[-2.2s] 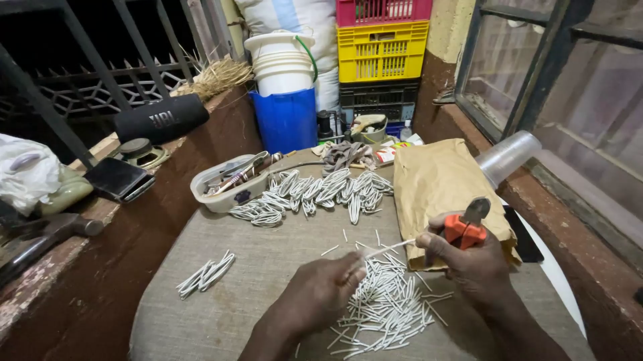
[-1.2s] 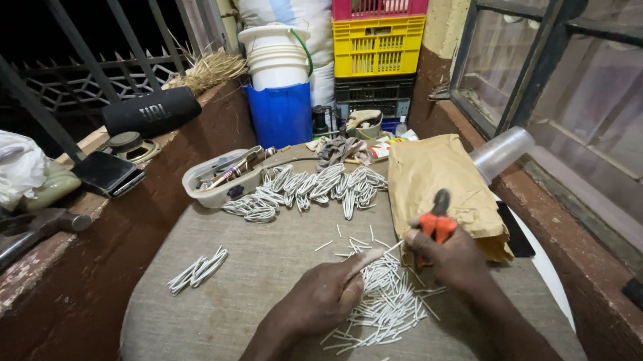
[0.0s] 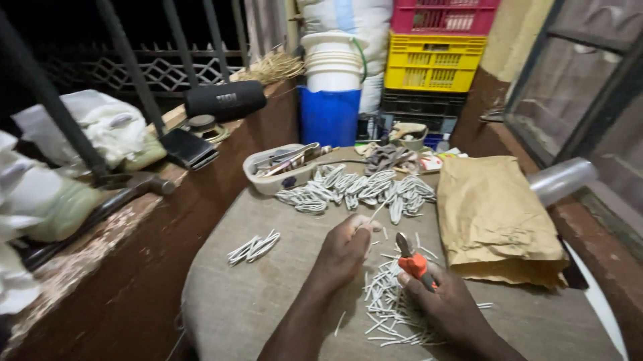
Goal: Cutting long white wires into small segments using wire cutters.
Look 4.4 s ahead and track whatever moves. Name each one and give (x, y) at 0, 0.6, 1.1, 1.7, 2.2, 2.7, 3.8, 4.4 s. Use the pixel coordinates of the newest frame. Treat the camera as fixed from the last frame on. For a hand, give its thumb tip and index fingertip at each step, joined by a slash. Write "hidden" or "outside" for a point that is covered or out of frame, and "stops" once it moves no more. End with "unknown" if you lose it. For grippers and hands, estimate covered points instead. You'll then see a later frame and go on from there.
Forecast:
orange-handled wire cutters: (413, 264) (420, 248) (415, 250) (415, 250) (414, 252) (423, 255) (417, 264) (418, 263)
long white wire: (372, 217) (385, 222) (386, 222) (392, 222) (395, 231) (403, 234) (394, 232) (399, 240)
left hand: (366, 227)/(382, 229) (380, 228)/(394, 230) (382, 230)/(393, 232) (385, 232)/(397, 232) (392, 238)/(403, 239) (390, 249)/(402, 245) (386, 240)/(385, 253) (395, 247)/(392, 253)
right hand: (402, 277)/(398, 265) (417, 273)/(415, 255) (411, 273)/(411, 254) (408, 273)/(409, 254) (409, 272)/(408, 257) (408, 269)/(410, 263) (417, 290)/(411, 283) (408, 275)/(410, 260)

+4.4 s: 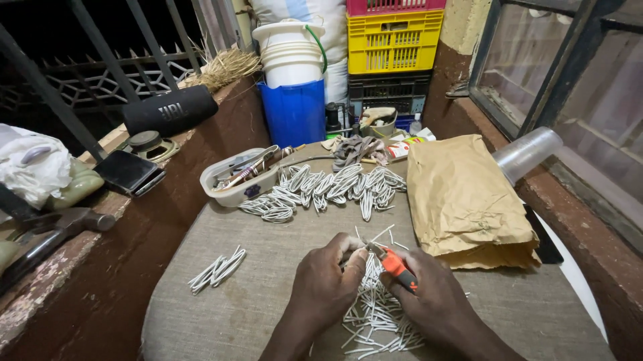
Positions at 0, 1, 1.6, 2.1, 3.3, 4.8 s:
orange-handled wire cutters: (393, 263) (393, 277) (393, 295) (379, 346) stops
long white wire: (368, 245) (359, 241) (345, 241) (386, 269) (397, 257) (425, 257)
left hand: (363, 253)/(362, 258) (346, 250)/(366, 252) (347, 240)/(350, 243) (383, 273)/(381, 281) (362, 247)/(369, 230) (393, 268)/(382, 294)
right hand: (383, 278)/(386, 260) (382, 294)/(371, 272) (385, 309)/(393, 352) (394, 269)/(382, 276) (421, 238)/(419, 260) (456, 228)/(440, 240)

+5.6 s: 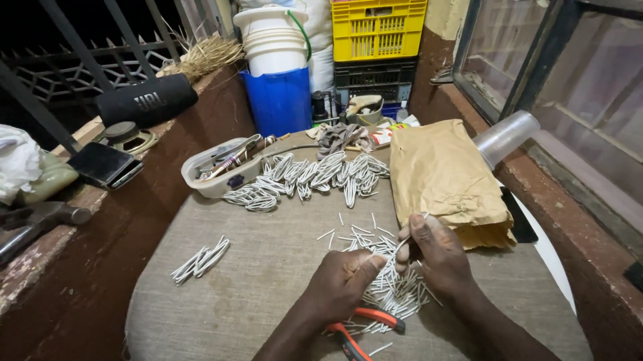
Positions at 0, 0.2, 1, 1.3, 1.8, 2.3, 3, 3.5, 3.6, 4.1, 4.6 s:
orange-handled wire cutters: (347, 321) (347, 321) (347, 321) (347, 321) (347, 321) (347, 321) (347, 321) (332, 319) (334, 319) (371, 245) (358, 250)
long white wire: (401, 245) (403, 249) (410, 245) (380, 247) (429, 243) (419, 259) (388, 240) (350, 221) (349, 219) (345, 211) (334, 217)
left hand: (383, 257)/(371, 286) (389, 268)/(365, 289) (388, 251)/(375, 283) (301, 218)/(323, 223) (399, 293)/(397, 281) (396, 283)/(398, 265) (374, 262)/(379, 242) (324, 240)/(335, 235) (332, 236)/(334, 244) (330, 225)/(331, 220) (330, 230)/(335, 236)
right hand: (416, 218)/(399, 236) (411, 215)/(399, 241) (424, 208)/(408, 230) (420, 214)/(401, 230) (450, 201)/(430, 214) (463, 200)/(441, 203) (424, 227)/(401, 225) (353, 359)/(353, 317) (362, 349)/(358, 321) (392, 273)/(392, 271) (389, 279)/(384, 268)

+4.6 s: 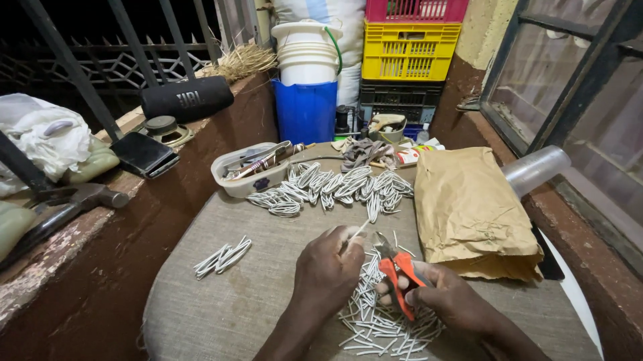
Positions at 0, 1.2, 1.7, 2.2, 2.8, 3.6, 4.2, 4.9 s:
orange-handled wire cutters: (395, 266) (395, 247) (393, 260) (393, 260) (408, 261) (414, 277) (408, 266) (405, 267)
long white wire: (360, 231) (367, 225) (370, 225) (374, 239) (385, 241) (388, 252) (376, 238) (384, 245)
left hand: (356, 243)/(359, 249) (358, 235)/(359, 235) (359, 241)/(361, 233) (366, 252)/(359, 259) (374, 254)/(373, 246) (383, 259)/(394, 253) (369, 247)/(377, 242) (380, 256)/(370, 267)
right hand: (408, 300)/(404, 288) (388, 273)/(397, 277) (400, 293)/(381, 273) (402, 296)/(386, 276) (390, 277)/(391, 264) (391, 295)/(385, 313) (399, 289)/(395, 285) (398, 289)/(393, 250)

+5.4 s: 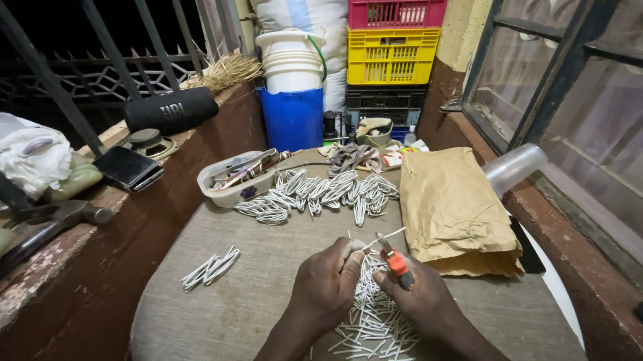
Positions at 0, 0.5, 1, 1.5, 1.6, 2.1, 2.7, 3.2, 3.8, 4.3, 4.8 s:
orange-handled wire cutters: (396, 263) (389, 270) (389, 274) (390, 273) (390, 272) (398, 265) (404, 266) (395, 270) (389, 278) (392, 275) (394, 274)
long white wire: (374, 243) (369, 244) (368, 242) (376, 250) (375, 252) (378, 249) (376, 246) (357, 237) (371, 245) (382, 250) (382, 250)
left hand: (360, 255)/(364, 255) (354, 249)/(373, 255) (359, 250)/(364, 262) (369, 259)/(359, 265) (369, 261)/(362, 266) (367, 261)/(371, 259) (367, 251)/(379, 253) (351, 253)/(363, 240) (362, 254)/(364, 255) (371, 264)/(365, 263) (376, 261)/(369, 259)
right hand: (375, 277)/(379, 245) (371, 283)/(360, 251) (377, 297)/(382, 297) (380, 289)/(377, 254) (378, 285)/(377, 257) (378, 275)/(381, 285) (381, 274)/(381, 297) (380, 287)/(371, 279) (378, 295)/(378, 294) (375, 286)/(371, 275) (370, 282)/(366, 281)

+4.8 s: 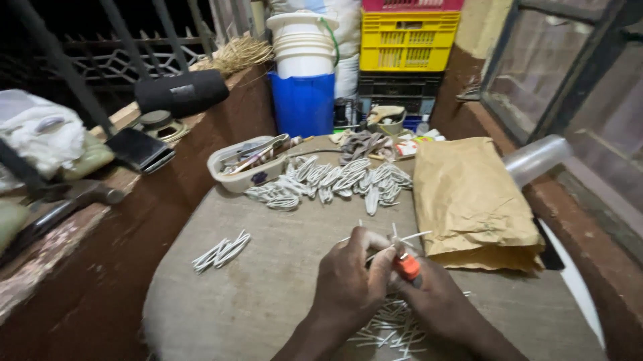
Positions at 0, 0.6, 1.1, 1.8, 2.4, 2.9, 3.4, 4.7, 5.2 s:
orange-handled wire cutters: (408, 265) (414, 266) (411, 285) (411, 296) (468, 243) (461, 240) (469, 234) (483, 229) (474, 229)
pile of short white wire segments: (392, 319) (392, 319) (392, 319) (392, 319) (412, 322) (412, 316) (441, 326) (416, 302) (400, 309)
left hand: (391, 251)/(384, 249) (395, 255)/(389, 252) (380, 258)/(378, 262) (354, 249)/(361, 241) (391, 261)/(397, 251) (410, 253)/(407, 240) (374, 294)/(360, 242) (439, 289)/(432, 280) (424, 262)/(416, 262)
right hand: (383, 272)/(378, 270) (390, 270)/(404, 286) (404, 284)/(384, 335) (410, 324)/(385, 330) (479, 235)/(441, 259) (466, 235)/(433, 258) (473, 227)/(435, 247) (490, 221)/(448, 237) (475, 223)/(450, 246)

